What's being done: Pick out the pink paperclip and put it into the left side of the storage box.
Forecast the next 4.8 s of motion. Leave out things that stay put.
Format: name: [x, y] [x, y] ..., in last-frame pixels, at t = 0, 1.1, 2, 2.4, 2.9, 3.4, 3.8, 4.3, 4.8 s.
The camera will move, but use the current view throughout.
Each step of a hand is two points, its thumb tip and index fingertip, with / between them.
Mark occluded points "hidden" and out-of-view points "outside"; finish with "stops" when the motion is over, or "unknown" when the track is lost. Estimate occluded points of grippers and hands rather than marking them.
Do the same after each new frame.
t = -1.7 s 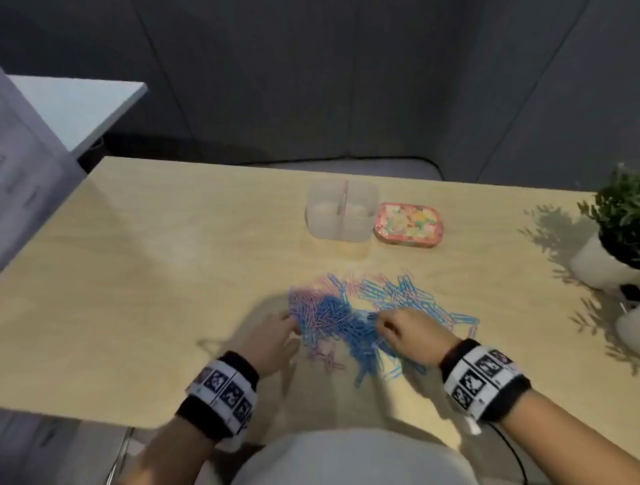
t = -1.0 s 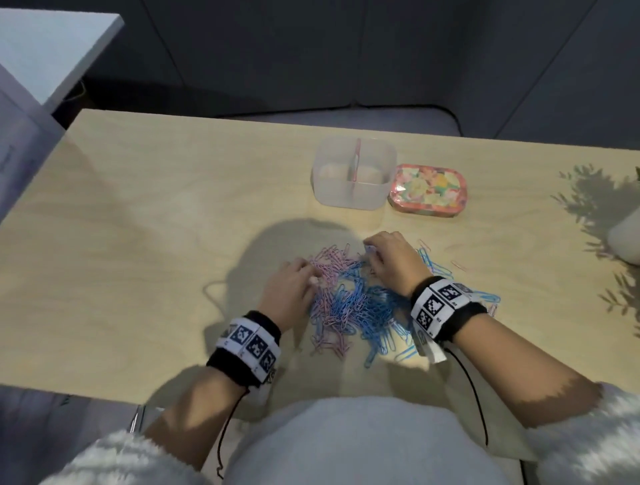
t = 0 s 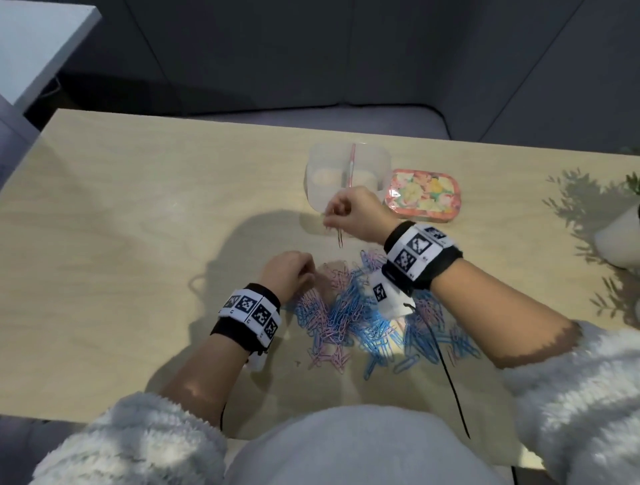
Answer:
pink paperclip: [340, 237] [328, 180] [328, 180] [328, 180] hidden hidden hidden hidden hidden
left hand: [314, 273]/[310, 271] [308, 244]/[306, 245] [310, 282]/[307, 273] [310, 279]/[306, 276] [316, 213]/[314, 216] [328, 165]/[321, 181] [287, 217]/[287, 212] [295, 255]/[297, 254] [297, 289]/[294, 278]
right hand: [324, 221]/[327, 221] [351, 247]/[342, 250] [323, 282]/[317, 276] [324, 253]/[324, 250] [333, 158]/[334, 162] [346, 164]/[340, 172] [347, 196]/[336, 197] [355, 281]/[348, 280] [319, 287]/[315, 284]

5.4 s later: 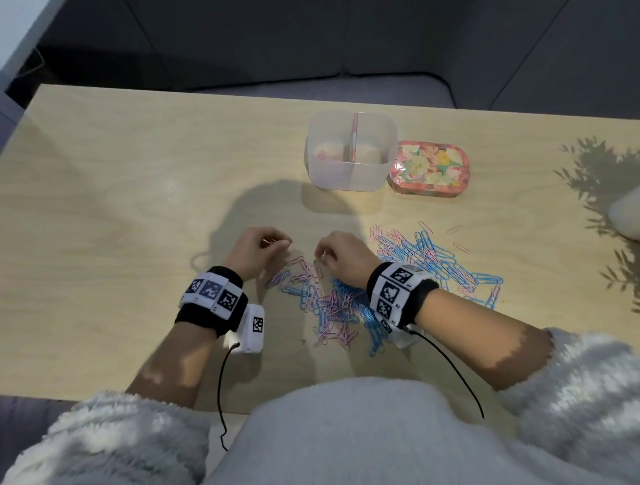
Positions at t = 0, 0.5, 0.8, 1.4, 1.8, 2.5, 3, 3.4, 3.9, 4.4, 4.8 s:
small bunch of pink paperclips: [268, 242] [297, 262] [293, 260] [276, 247] [290, 252] hidden hidden hidden hidden hidden hidden
blue paperclip: hidden hidden hidden [279, 286] [279, 286] [279, 286] [279, 286] [279, 286] [284, 284] [289, 282] [293, 281]
left hand: [288, 241]/[290, 243] [307, 275]/[294, 277] [302, 259]/[294, 256] [289, 247]/[285, 246] [302, 251]/[291, 255] [312, 163]/[309, 165] [325, 141]/[337, 138] [279, 276]/[273, 273] [286, 256]/[285, 260] [288, 289]/[283, 286] [287, 281]/[283, 281]
right hand: [326, 255]/[318, 256] [332, 261]/[326, 262] [335, 249]/[331, 249] [322, 276]/[337, 272] [330, 265]/[342, 272] [348, 134]/[332, 127] [334, 243]/[322, 242] [299, 289]/[299, 283] [333, 250]/[330, 250] [296, 294]/[294, 289] [295, 280]/[298, 269]

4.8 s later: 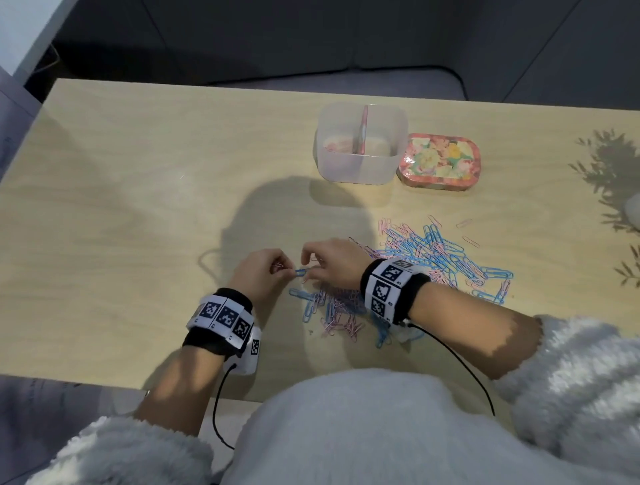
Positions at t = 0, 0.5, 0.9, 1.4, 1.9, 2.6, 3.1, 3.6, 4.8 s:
blue paperclip: [301, 272] [290, 265] [282, 260] stops
left hand: [295, 272]/[292, 272] [299, 273]/[293, 268] [317, 288]/[308, 284] [305, 271]/[318, 272] [324, 317]/[316, 311] [301, 281]/[306, 292] [298, 293]/[306, 293] [312, 303]/[309, 296] [338, 129]/[331, 130]
right hand: [304, 271]/[306, 261] [344, 245]/[336, 241] [322, 288]/[319, 281] [356, 243]/[359, 248] [347, 285]/[350, 288] [337, 309]/[346, 303] [350, 316]/[358, 304] [357, 318]/[364, 319] [374, 129]/[354, 120]

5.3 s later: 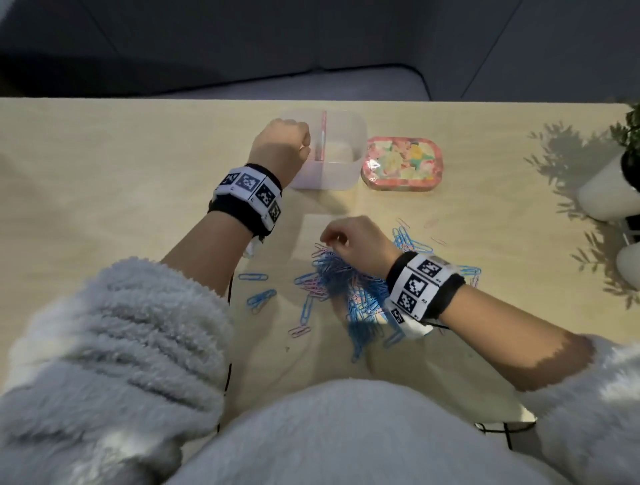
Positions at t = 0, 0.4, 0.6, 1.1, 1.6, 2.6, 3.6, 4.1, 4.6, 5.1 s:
small bunch of pink paperclips: hidden hidden hidden hidden hidden hidden hidden [344, 235] [299, 136] hidden
left hand: [302, 144]/[302, 146] [299, 290]/[291, 290] [310, 332]/[298, 315] [294, 314]/[296, 313] [317, 267]/[308, 272] [298, 283]/[289, 287] [322, 246]/[324, 234] [310, 250]/[301, 250] [297, 238]/[289, 245] [297, 132]/[293, 136]
right hand: [336, 241]/[322, 241] [315, 296]/[312, 284] [314, 285]/[318, 279] [349, 254]/[345, 250] [342, 246]/[349, 261] [331, 235]/[347, 244] [341, 260]/[341, 255] [336, 228]/[340, 236] [300, 124]/[299, 132] [333, 115]/[329, 140]

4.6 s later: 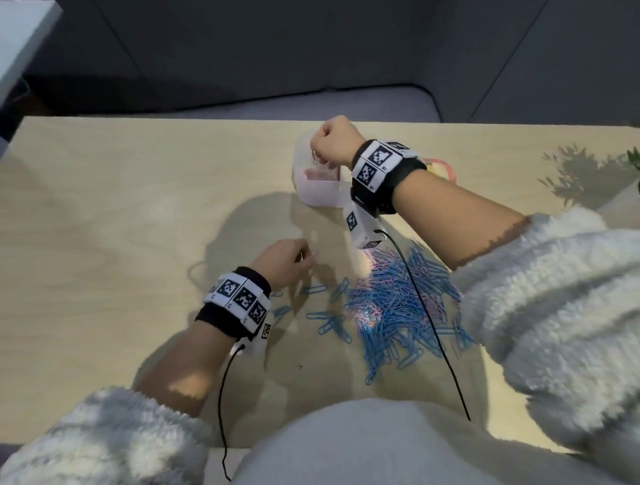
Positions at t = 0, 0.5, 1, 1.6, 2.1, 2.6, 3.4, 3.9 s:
left hand: [312, 256]/[304, 262] [315, 153]/[311, 156] [325, 161]/[330, 159] [366, 281]/[365, 281] [367, 252]/[369, 251] [363, 255]/[363, 253] [390, 260]/[387, 255] [404, 269]/[397, 260]
right hand: [319, 145]/[317, 154] [350, 138]/[346, 161] [394, 251]/[384, 257] [395, 261]/[393, 265] [410, 242]/[401, 244] [393, 250]/[394, 256] [404, 267]/[407, 275] [420, 237]/[419, 243]

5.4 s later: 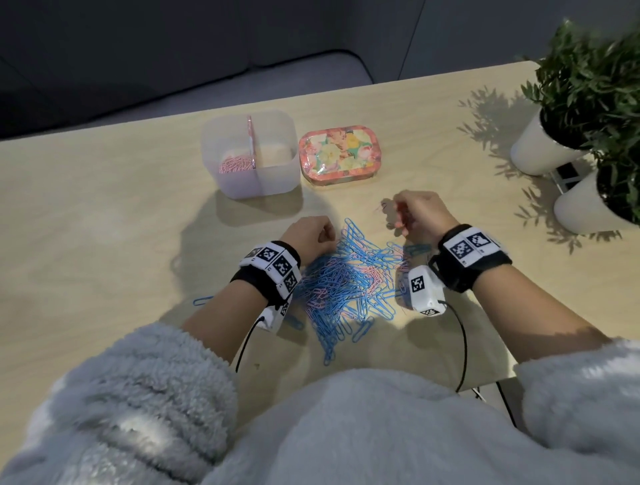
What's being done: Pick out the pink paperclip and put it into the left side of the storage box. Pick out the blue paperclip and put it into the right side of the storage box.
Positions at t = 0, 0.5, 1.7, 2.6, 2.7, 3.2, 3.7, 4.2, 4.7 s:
small bunch of pink paperclips: [403, 213] hidden hidden [392, 237] [380, 230] [312, 189] [229, 139] [232, 165] [232, 165]
left hand: [335, 247]/[331, 240] [328, 243]/[325, 244] [375, 209]/[375, 203] [308, 217]/[322, 221] [325, 220]/[327, 224] [312, 248]/[308, 248] [259, 256]/[268, 259] [258, 257]/[267, 267] [251, 255]/[264, 259]
right hand: [395, 199]/[396, 208] [387, 207]/[392, 215] [402, 229]/[403, 238] [388, 230]/[374, 227] [369, 225]/[360, 229] [336, 190]/[340, 193] [214, 123]/[208, 124] [294, 235]/[287, 239] [315, 256]/[317, 257]

